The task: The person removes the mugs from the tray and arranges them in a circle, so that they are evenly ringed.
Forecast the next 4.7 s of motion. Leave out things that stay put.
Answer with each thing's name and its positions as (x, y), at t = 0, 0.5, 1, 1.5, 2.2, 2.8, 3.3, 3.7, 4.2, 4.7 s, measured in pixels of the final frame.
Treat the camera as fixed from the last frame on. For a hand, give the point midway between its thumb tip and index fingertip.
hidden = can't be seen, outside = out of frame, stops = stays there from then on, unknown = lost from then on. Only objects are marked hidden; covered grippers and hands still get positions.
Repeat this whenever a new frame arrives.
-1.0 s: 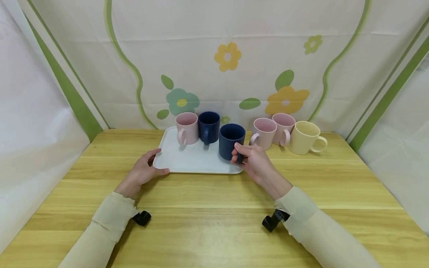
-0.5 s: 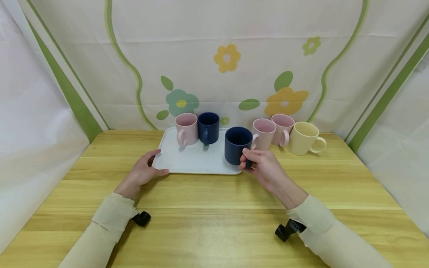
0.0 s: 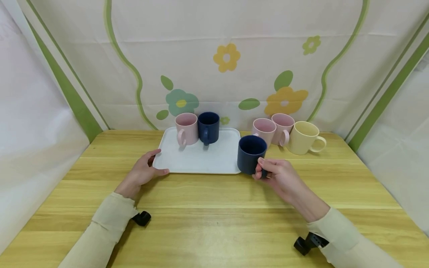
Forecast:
dark blue mug: (252, 154) (278, 157) (301, 157) (309, 156) stops
right hand: (258, 165) (285, 165) (309, 163) (319, 163) (316, 163) (332, 154) (307, 140) (274, 135) (245, 132) (228, 134)

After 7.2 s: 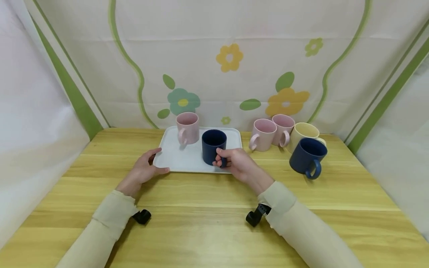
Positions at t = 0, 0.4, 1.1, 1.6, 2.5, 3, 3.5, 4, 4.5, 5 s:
dark blue mug: hidden (216, 152) (240, 154) (257, 156) (271, 154) stops

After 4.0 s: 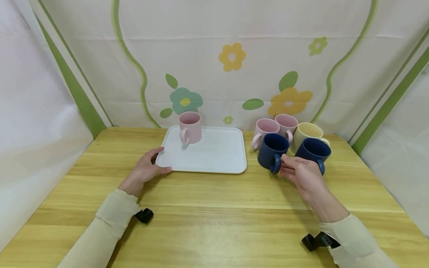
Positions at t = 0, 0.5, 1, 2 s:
right hand: (281, 157) (272, 144) (244, 136) (202, 135)

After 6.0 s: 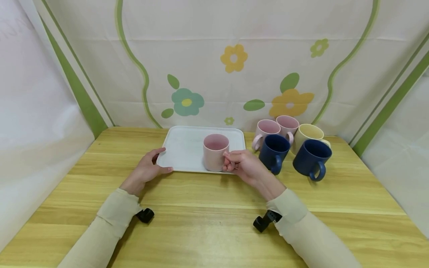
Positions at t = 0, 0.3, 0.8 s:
pink mug: (216, 153) (226, 152) hidden
right hand: (225, 158) (235, 157) unknown

